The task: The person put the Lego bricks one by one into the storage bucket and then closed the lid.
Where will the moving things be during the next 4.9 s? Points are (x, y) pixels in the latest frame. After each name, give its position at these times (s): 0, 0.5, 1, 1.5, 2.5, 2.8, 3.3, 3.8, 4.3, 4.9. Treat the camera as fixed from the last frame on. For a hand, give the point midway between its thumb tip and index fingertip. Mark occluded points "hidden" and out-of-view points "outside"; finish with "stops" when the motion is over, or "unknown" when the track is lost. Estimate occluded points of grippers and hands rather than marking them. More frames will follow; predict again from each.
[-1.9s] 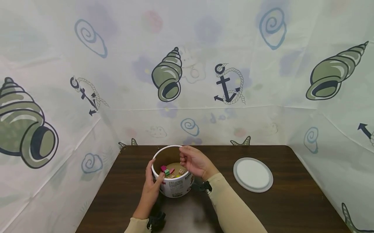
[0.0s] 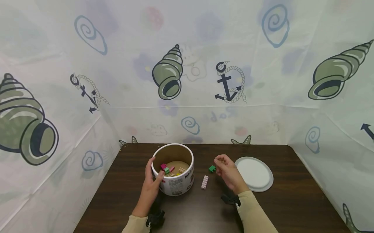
green Lego brick: (212, 169) (212, 169) (212, 168) (211, 169) (213, 167) (215, 168) (215, 167) (211, 160) (190, 147) (182, 149)
right hand: (210, 159) (211, 163) (208, 165) (206, 169) (207, 167) (209, 164) (211, 164) (207, 157) (186, 143) (177, 145)

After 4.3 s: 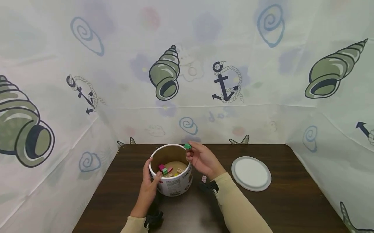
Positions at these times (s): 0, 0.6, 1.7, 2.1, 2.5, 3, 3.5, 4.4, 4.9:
green Lego brick: (188, 147) (180, 150) (173, 168) stops
right hand: (183, 143) (175, 146) (180, 148) (186, 154) (200, 165) (200, 172) (196, 178) (197, 180) (202, 173)

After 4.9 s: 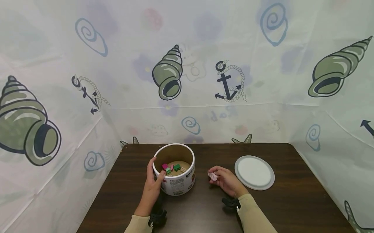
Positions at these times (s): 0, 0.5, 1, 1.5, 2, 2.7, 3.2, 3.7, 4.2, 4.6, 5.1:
long pale pink Lego brick: (213, 176) (207, 168) (190, 148) (179, 154) (183, 167) stops
round white bucket lid: (255, 173) (255, 173) (255, 173) (255, 173) (255, 173) (255, 173) (255, 173) (254, 173) (253, 171) (251, 162) (239, 153)
left hand: (156, 164) (155, 164) (156, 164) (155, 164) (155, 164) (152, 167) (221, 185) (235, 172) (234, 168) (228, 166) (205, 162)
right hand: (205, 172) (203, 163) (186, 148) (176, 150) (177, 152) (213, 163) (267, 168) (266, 171) (266, 170) (264, 156) (257, 147)

